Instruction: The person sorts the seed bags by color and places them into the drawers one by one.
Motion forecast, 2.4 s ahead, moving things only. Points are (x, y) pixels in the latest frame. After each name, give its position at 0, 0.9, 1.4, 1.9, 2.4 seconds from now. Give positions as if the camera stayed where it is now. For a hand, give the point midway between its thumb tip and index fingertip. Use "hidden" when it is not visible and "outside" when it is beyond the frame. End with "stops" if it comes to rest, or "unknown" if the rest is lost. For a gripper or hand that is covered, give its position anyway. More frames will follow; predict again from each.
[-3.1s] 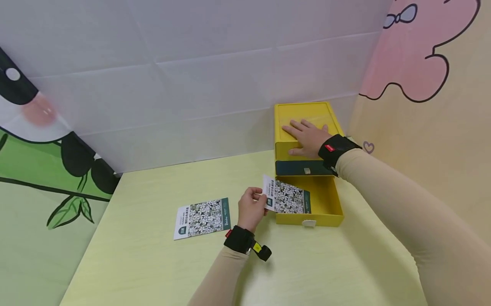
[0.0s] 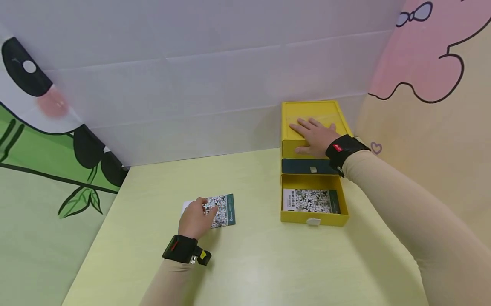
white and green flower seed bag: hidden (212, 212) (216, 211) (230, 210) (238, 208)

